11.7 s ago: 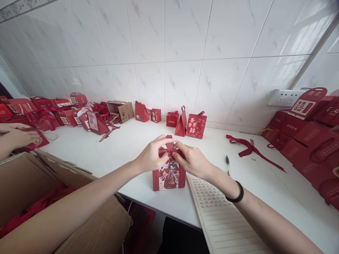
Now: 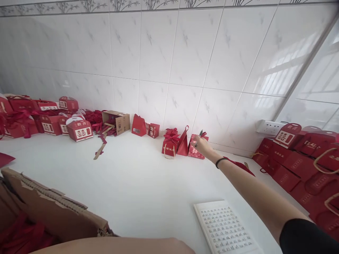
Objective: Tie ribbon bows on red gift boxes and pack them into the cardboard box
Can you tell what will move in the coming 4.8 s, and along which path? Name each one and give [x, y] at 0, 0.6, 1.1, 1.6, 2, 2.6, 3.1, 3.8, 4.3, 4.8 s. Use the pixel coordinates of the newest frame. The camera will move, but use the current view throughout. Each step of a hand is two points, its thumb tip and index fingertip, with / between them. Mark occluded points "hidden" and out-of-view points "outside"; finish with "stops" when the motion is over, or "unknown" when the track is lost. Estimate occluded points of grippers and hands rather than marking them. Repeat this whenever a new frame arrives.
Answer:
red triangular gift box with window: [183, 144] [183, 145] [192, 152] [181, 172] [178, 178] [182, 187] [185, 190] [178, 192] [185, 202] [185, 196]
black and clear pen: [200, 137] [193, 129] [212, 133] [208, 147] [190, 144] [194, 149] [198, 151] [199, 148] [201, 154] [204, 153]
right hand: [192, 143]/[194, 142] [189, 137]/[187, 133] [202, 142]/[203, 142] [194, 152]/[195, 150] [180, 152]/[180, 150] [182, 155]/[183, 153] [187, 155]/[189, 154] [183, 158]/[189, 157] [198, 161]/[190, 162] [197, 162]/[190, 162]

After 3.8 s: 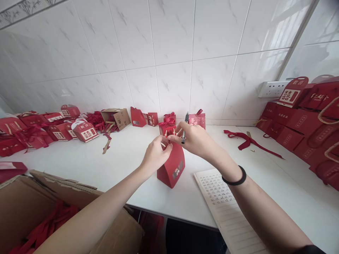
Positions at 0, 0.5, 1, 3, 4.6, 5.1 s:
red triangular gift box with window: [172, 167] [178, 173] [177, 168] [195, 136] [210, 135] [210, 135]
black and clear pen: [185, 125] [187, 130] [189, 128] [221, 110] hidden hidden
left hand: [172, 144]/[170, 145] [174, 146]/[177, 142] [177, 148]/[176, 148] [170, 146]/[168, 133] [180, 206]/[184, 190] [184, 205]/[184, 190]
right hand: [172, 137]/[177, 135] [185, 137]/[176, 139] [184, 137]/[176, 138] [212, 119]/[209, 119] unknown

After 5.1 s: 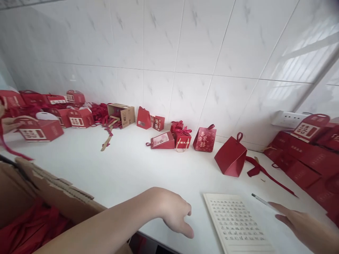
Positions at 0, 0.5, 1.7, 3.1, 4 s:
red gift box with pink wedding picture: [163, 141] [163, 141] [163, 141] [160, 146] [191, 178]
black and clear pen: hidden [254, 199] [217, 158] [160, 155] [221, 175]
left hand: [197, 240]/[192, 215] [195, 235]/[190, 211] [194, 233]/[189, 211] [188, 229]/[187, 212] [187, 164]/[177, 143]

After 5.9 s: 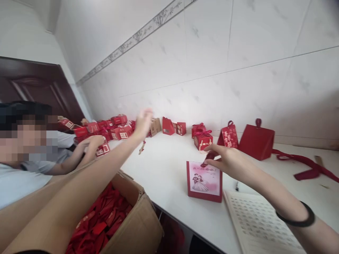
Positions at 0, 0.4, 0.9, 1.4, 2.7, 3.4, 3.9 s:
red gift box with pink wedding picture: [204, 181] [206, 179] [207, 181] [206, 181] [207, 181] [206, 181] [205, 166]
left hand: [152, 115]/[154, 114] [203, 164]/[200, 158] [203, 164]/[205, 162] [200, 167]/[208, 159] [200, 165]/[205, 154] [200, 166]/[203, 154] [198, 155]/[201, 161]
right hand: [208, 160]/[205, 154] [207, 156]/[207, 152] [206, 162]/[206, 160] [210, 163]/[217, 171] [211, 165]/[210, 167] [211, 165]/[212, 168] [230, 140]/[226, 148]

